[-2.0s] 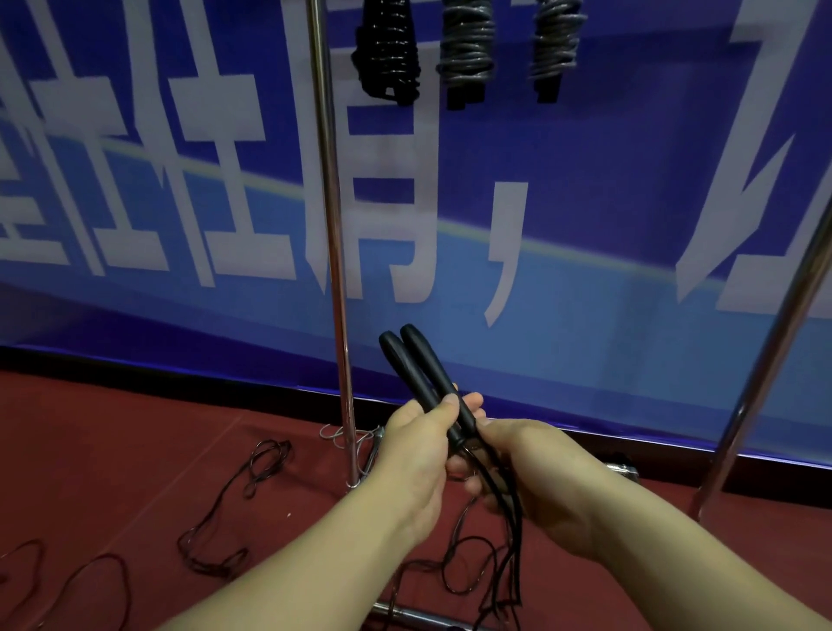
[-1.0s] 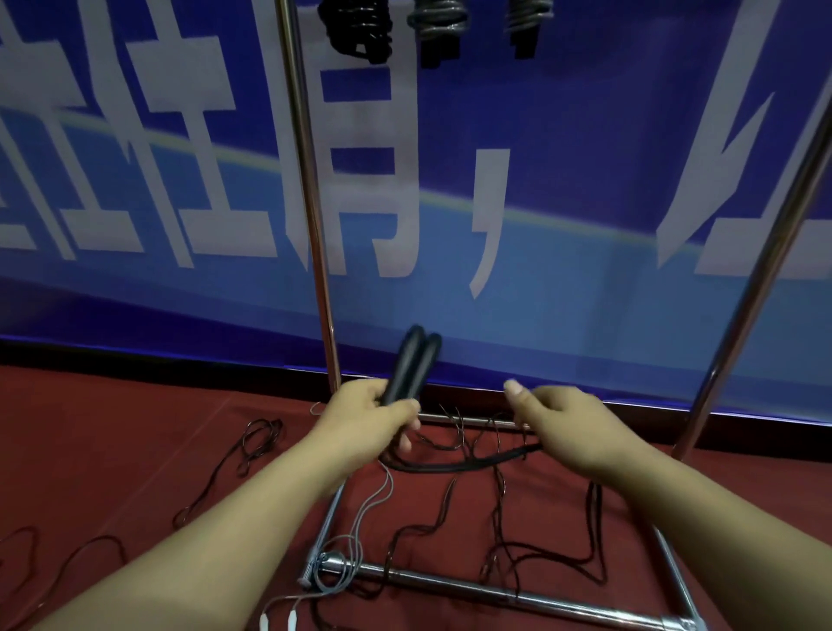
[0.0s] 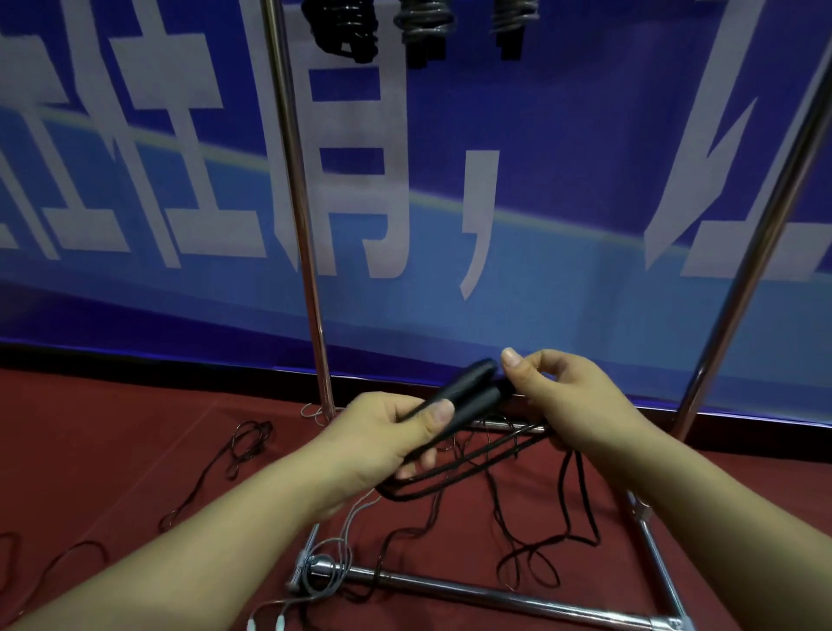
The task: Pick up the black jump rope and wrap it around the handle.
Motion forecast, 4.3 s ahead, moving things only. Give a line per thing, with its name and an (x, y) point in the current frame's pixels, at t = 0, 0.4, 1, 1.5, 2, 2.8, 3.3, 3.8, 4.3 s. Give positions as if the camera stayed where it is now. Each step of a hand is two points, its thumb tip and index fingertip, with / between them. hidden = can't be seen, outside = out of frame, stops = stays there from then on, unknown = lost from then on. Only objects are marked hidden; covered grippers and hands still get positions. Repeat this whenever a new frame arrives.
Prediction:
black jump rope: (445, 412) (372, 406) (363, 427) (392, 446) (379, 445) (407, 452) (419, 456) (427, 493) (451, 503)
left hand: (452, 401)/(443, 437) (381, 398)/(375, 426) (372, 423)/(380, 428) (399, 450)/(388, 478) (388, 444)/(390, 456) (414, 464)/(409, 473) (430, 471)/(409, 490) (434, 498)/(428, 531) (453, 526)/(451, 543)
right hand: (504, 347)/(511, 387) (471, 447)/(539, 481) (504, 423)/(551, 453) (521, 396)/(548, 428) (545, 451)/(539, 465) (526, 398)/(543, 426) (525, 394)/(540, 424) (518, 381)/(528, 411) (507, 396)/(521, 417)

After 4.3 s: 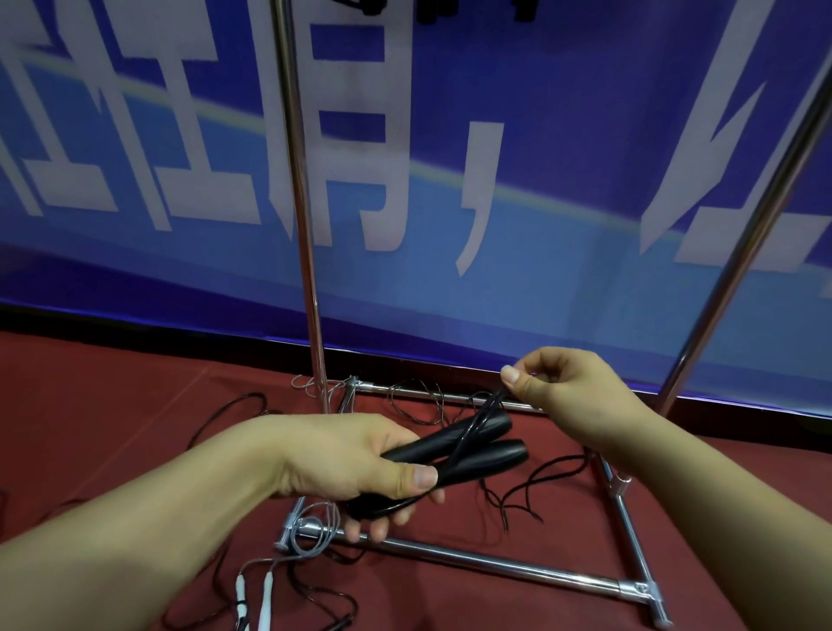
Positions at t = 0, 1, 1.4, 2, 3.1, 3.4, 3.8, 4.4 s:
black jump rope: (442, 463) (397, 381) (379, 376) (392, 451) (458, 462) (459, 431) (439, 396) (406, 363)
left hand: (444, 482)/(440, 500) (403, 382)/(410, 406) (378, 380)/(379, 403) (384, 451)/(376, 463) (452, 468)/(434, 488) (451, 439)/(438, 457) (434, 396)/(425, 425) (398, 366)/(394, 400)
right hand: (501, 365)/(513, 387) (475, 363)/(498, 412) (474, 381)/(506, 412) (471, 398)/(478, 414) (489, 385)/(505, 393) (491, 424)/(484, 417) (475, 393)/(479, 421) (442, 388)/(454, 411)

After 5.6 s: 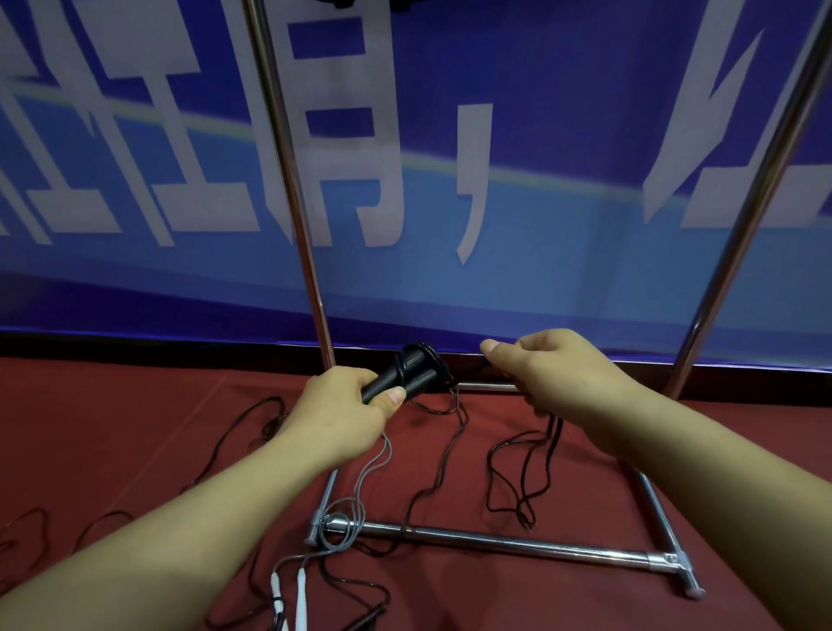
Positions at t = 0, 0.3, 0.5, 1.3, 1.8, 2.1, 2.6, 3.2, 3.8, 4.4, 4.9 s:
black jump rope: (403, 380) (417, 407) (440, 433) (479, 469) (477, 383) (435, 354) (397, 340) (385, 367) (417, 416) (448, 456) (488, 472)
left hand: (398, 383)/(386, 407) (414, 415)/(400, 430) (436, 439)/(421, 447) (465, 477)/(454, 487) (457, 387)/(459, 414) (427, 355)/(431, 382) (389, 347)/(395, 374) (381, 374)/(384, 397) (408, 423)/(403, 435) (439, 469)/(425, 470) (469, 477)/(466, 465)
right hand: (479, 338)/(518, 377) (488, 349)/(504, 371) (482, 356)/(497, 370) (474, 390)/(489, 394) (496, 396)/(496, 393) (460, 363)/(483, 395) (449, 363)/(474, 401) (457, 358)/(488, 403) (475, 365)/(489, 390) (479, 375)/(496, 390) (490, 393)/(511, 406)

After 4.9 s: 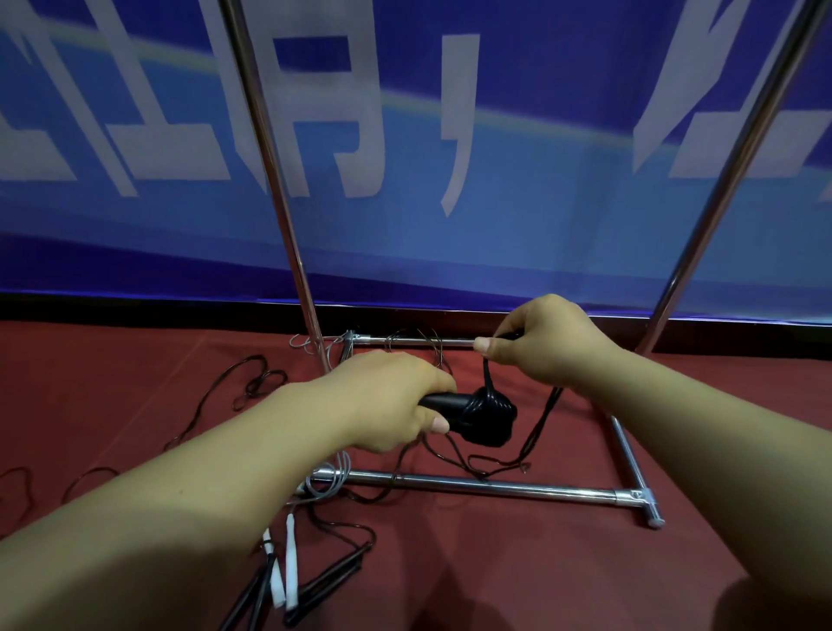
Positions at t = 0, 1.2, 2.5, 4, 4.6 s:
black jump rope: (468, 414) (387, 295) (385, 311) (504, 381) (477, 314)
left hand: (449, 419)/(446, 408) (382, 305)/(391, 306) (381, 324)/(379, 338) (485, 395)/(479, 407) (453, 349)/(463, 351)
right hand: (471, 339)/(492, 352) (437, 340)/(444, 352) (442, 302)/(460, 347) (486, 311)/(493, 321) (468, 323)/(472, 344)

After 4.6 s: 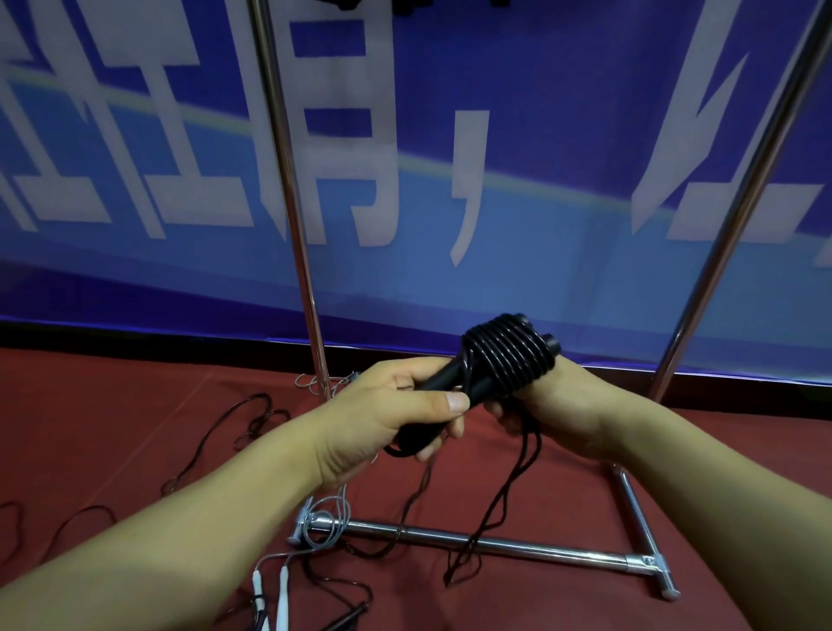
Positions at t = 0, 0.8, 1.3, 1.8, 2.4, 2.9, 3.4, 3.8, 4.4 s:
black jump rope: (485, 371) (413, 335) (400, 338) (387, 358) (429, 407) (446, 436) (473, 458) (489, 466) (482, 373)
left hand: (462, 406)/(471, 408) (416, 353)/(417, 356) (401, 356)/(400, 357) (389, 376)/(380, 372) (418, 422)/(412, 413) (433, 452)/(423, 444) (449, 474)/(442, 469) (447, 487)/(460, 480) (447, 413)/(462, 397)
right hand: (476, 377)/(479, 398) (444, 384)/(450, 397) (449, 382)/(457, 398) (440, 382)/(467, 409) (456, 374)/(465, 408) (462, 384)/(477, 412) (460, 395)/(482, 399) (463, 401)/(490, 392) (483, 393)/(482, 405)

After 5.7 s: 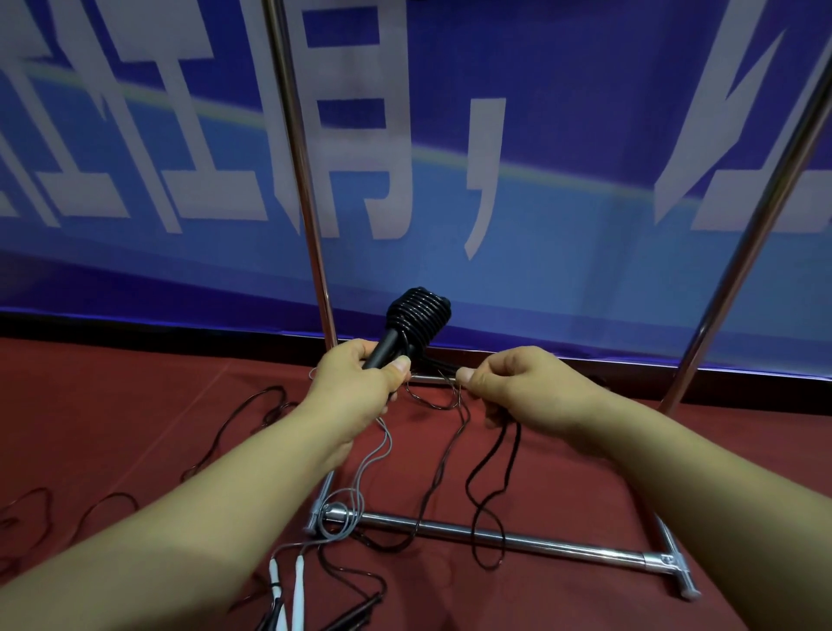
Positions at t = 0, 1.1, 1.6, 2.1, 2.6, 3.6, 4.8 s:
black jump rope: (410, 328) (434, 383) (490, 419) (512, 436) (530, 424) (428, 321) (425, 345)
left hand: (401, 358)/(397, 355) (425, 403)/(407, 418) (475, 437)/(451, 440) (483, 448)/(472, 446) (490, 441)/(493, 441) (416, 341)/(420, 364) (419, 364)/(415, 381)
right hand: (456, 369)/(478, 400) (464, 363)/(478, 390) (480, 366)/(490, 392) (486, 372)/(517, 399) (507, 375)/(514, 362) (460, 380)/(484, 394) (473, 378)/(485, 402)

